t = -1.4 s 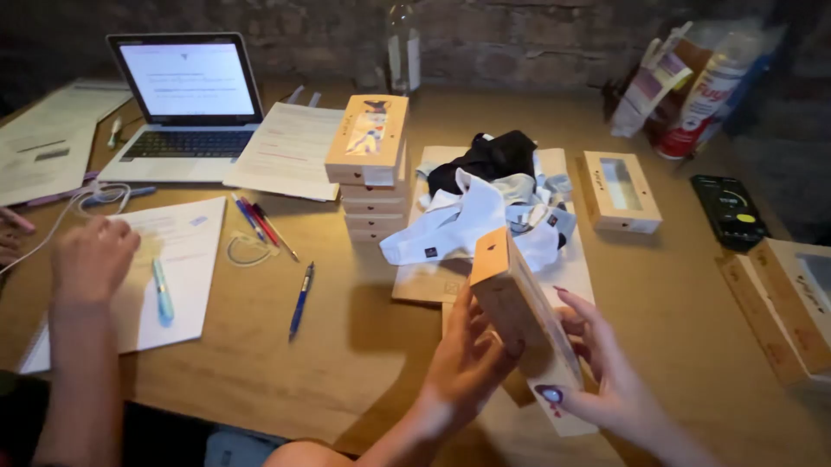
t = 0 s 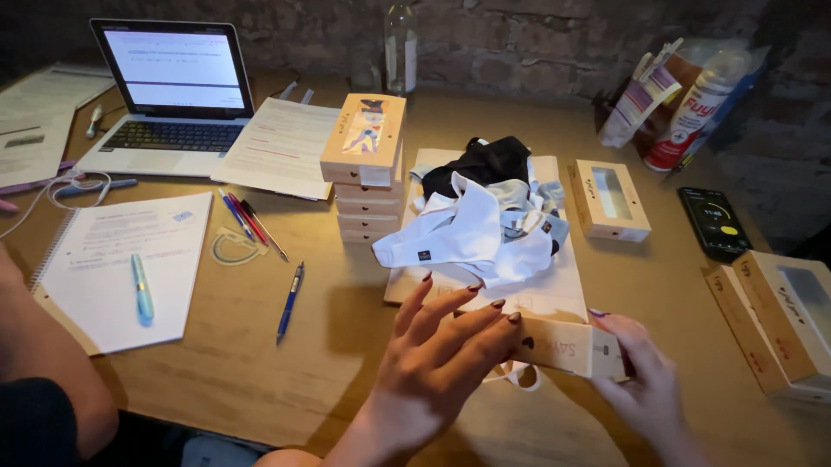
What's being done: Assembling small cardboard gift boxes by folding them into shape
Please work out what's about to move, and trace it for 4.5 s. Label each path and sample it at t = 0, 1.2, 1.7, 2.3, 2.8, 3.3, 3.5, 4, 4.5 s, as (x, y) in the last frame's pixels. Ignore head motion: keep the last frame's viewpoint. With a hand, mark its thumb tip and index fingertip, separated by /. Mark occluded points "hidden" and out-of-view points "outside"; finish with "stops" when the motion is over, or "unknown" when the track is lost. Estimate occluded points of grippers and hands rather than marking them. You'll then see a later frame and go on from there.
tan cardboard gift box with window: (552, 348) (552, 356) (559, 358) (562, 364) (566, 369) (560, 373) (547, 383) (539, 373) (548, 386)
left hand: (498, 346)/(511, 326) (512, 361)/(502, 316) (519, 374)/(512, 328) (521, 372)/(514, 334) (523, 388)/(518, 344) (515, 373)/(506, 342) (499, 356)/(492, 352) (460, 341)/(488, 316) (515, 366)/(517, 355)
right hand: (585, 367)/(599, 322) (567, 397)/(589, 335) (577, 399)/(594, 336) (581, 405)/(597, 340) (588, 409)/(599, 343) (586, 411)/(588, 348) (576, 414)/(570, 357) (576, 416)/(577, 350) (566, 418)/(567, 358)

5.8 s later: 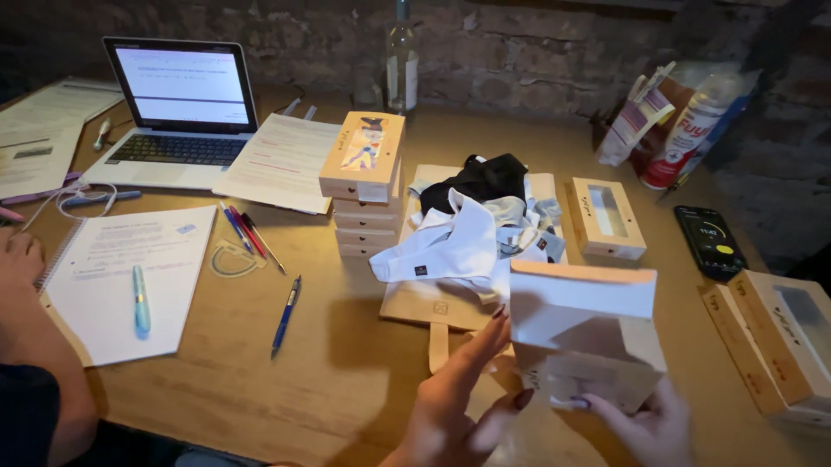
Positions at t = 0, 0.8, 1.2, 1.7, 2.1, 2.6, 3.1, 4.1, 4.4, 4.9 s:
tan cardboard gift box with window: (584, 348) (567, 369) (573, 368) (558, 373) (542, 374) (579, 360) (550, 349) (555, 365) (557, 365) (542, 393)
left hand: (520, 397)/(497, 323) (522, 396)/(506, 323) (527, 396)/(507, 324) (519, 401)/(488, 311) (491, 348)/(479, 308) (479, 352)/(469, 306) (493, 369)/(512, 353) (488, 382)/(514, 354) (491, 384)/(516, 352) (478, 365)/(491, 359)
right hand: (590, 401)/(620, 363) (648, 459)/(653, 369) (668, 440)/(661, 361) (613, 422)/(624, 350) (615, 369)/(620, 319) (606, 386)/(627, 345) (601, 379)/(609, 341) (601, 385)/(600, 345) (600, 383)/(602, 339) (594, 436)/(590, 368)

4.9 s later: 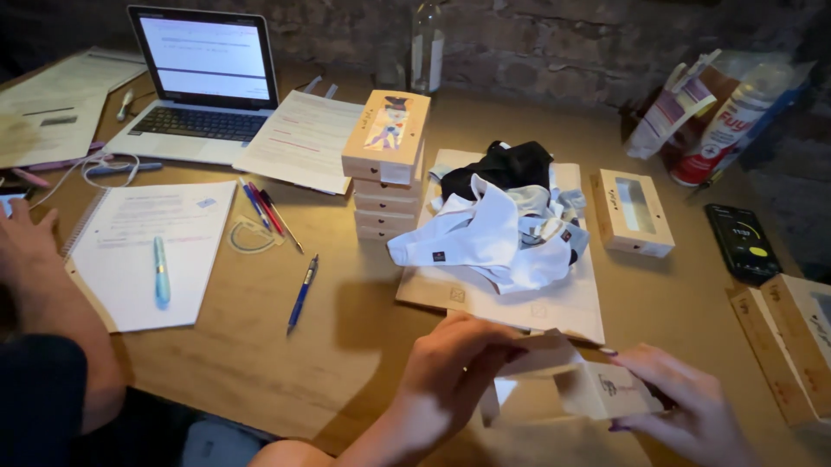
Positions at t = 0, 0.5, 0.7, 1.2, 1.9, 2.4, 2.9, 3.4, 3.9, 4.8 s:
tan cardboard gift box with window: (565, 383) (574, 371) (578, 387) (579, 331) (567, 334) (569, 338) (574, 348) (602, 345) (564, 345) (565, 350)
left hand: (504, 350)/(517, 345) (529, 368)/(530, 320) (520, 372)/(547, 354) (541, 366)/(515, 361) (557, 376)/(579, 361) (495, 327)/(466, 288) (475, 324)/(482, 310) (452, 299)/(494, 299) (523, 370)/(515, 325) (542, 391)/(509, 330)
right hand: (613, 429)/(614, 361) (610, 414)/(606, 356) (608, 421)/(602, 363) (615, 389)/(632, 336) (604, 377)/(619, 338) (617, 386)/(641, 347) (623, 396)/(643, 363) (639, 381)/(659, 362) (628, 363)/(618, 314) (583, 367)/(563, 343)

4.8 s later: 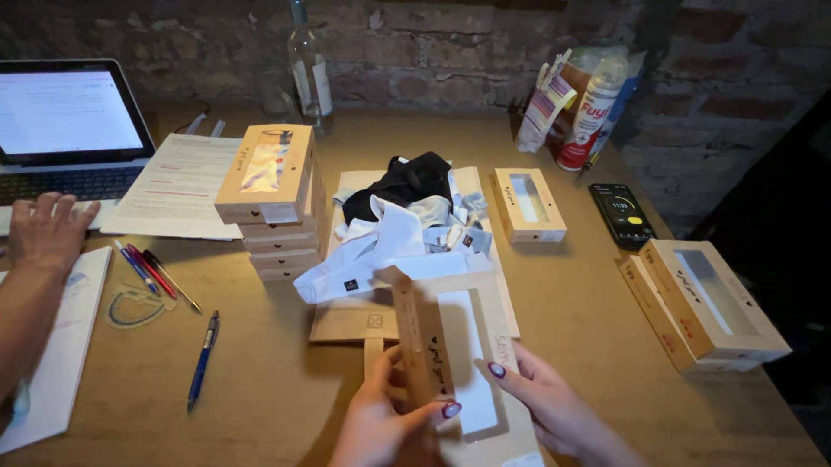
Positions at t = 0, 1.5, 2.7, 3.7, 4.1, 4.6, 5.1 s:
tan cardboard gift box with window: (465, 363) (554, 320) (562, 301) (539, 232) stops
tan cardboard gift box with window: (528, 204) (524, 184) (376, 261) (486, 348) (494, 354) stops
left hand: (454, 407)/(421, 349) (392, 369)/(404, 349) (304, 314)/(317, 326) (398, 358)/(395, 325) (386, 373)/(390, 339) (391, 350)/(404, 369) (408, 363)/(399, 339)
right hand: (494, 370)/(476, 348) (511, 216)/(551, 186) (604, 379)/(579, 343) (540, 352)/(528, 316) (570, 322)/(549, 299) (570, 317)/(549, 329) (574, 318)/(559, 317)

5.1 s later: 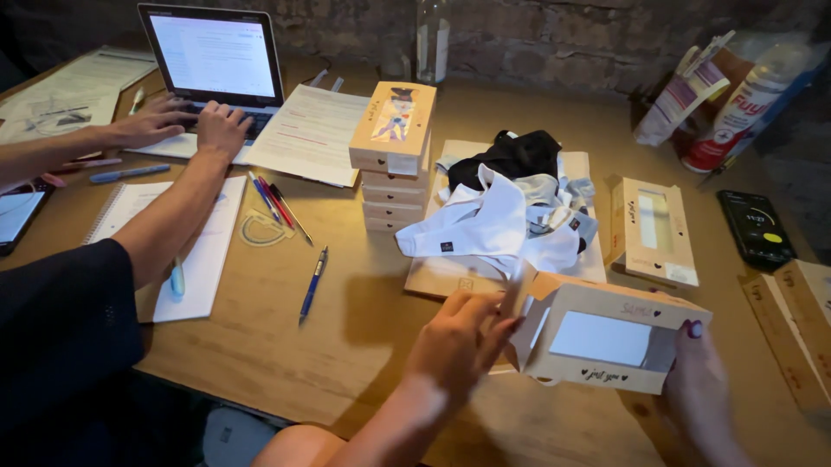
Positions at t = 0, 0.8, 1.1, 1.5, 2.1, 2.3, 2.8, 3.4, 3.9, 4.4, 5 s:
tan cardboard gift box with window: (605, 336) (609, 342) (606, 334) (587, 357) (631, 330) (640, 319) (608, 293) (571, 305) (553, 313) (549, 312) (540, 310)
left hand: (515, 324)/(504, 302) (521, 331)/(512, 289) (512, 326)/(521, 317) (507, 326)/(515, 305) (523, 342)/(536, 326) (532, 350)/(537, 331) (519, 327)/(514, 302) (547, 348)/(536, 315) (529, 337)/(550, 314) (524, 331)/(547, 312) (508, 317)/(533, 301)
right hand: (691, 323)/(668, 320) (699, 323)/(665, 322) (693, 313)/(655, 318) (666, 322)/(638, 305) (725, 306)/(695, 315) (734, 307)/(703, 303) (681, 320)/(661, 302) (642, 371)/(668, 345) (642, 380)/(666, 355) (637, 374)/(663, 345) (643, 374)/(658, 369)

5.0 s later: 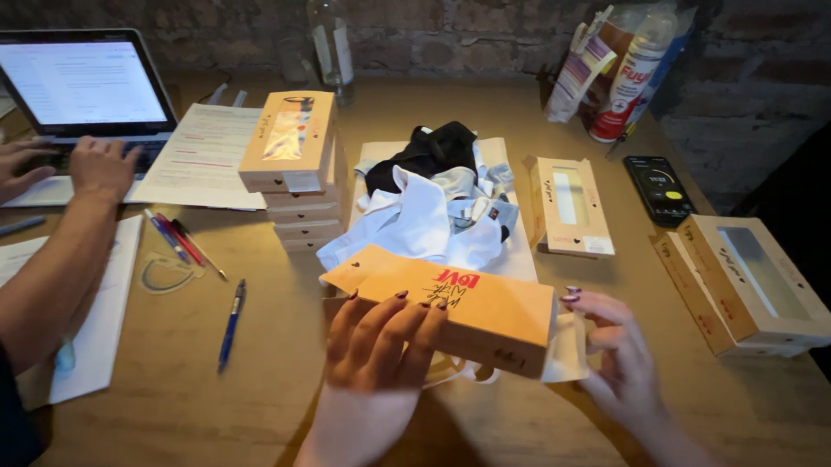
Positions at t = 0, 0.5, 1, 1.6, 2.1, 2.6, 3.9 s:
tan cardboard gift box with window: (454, 314) (455, 312) (486, 340) (476, 318) (474, 325) (467, 327) (463, 328)
left hand: (414, 334)/(437, 312) (405, 341)/(436, 309) (455, 362)/(474, 340) (428, 338)/(453, 315) (427, 342)/(449, 319) (425, 346)/(447, 318) (473, 351)/(477, 334)
right hand: (565, 356)/(578, 349) (576, 361)/(571, 351) (570, 391)/(559, 376) (663, 415)/(634, 356) (600, 370)/(604, 371) (600, 366)/(572, 362) (566, 398)/(547, 381)

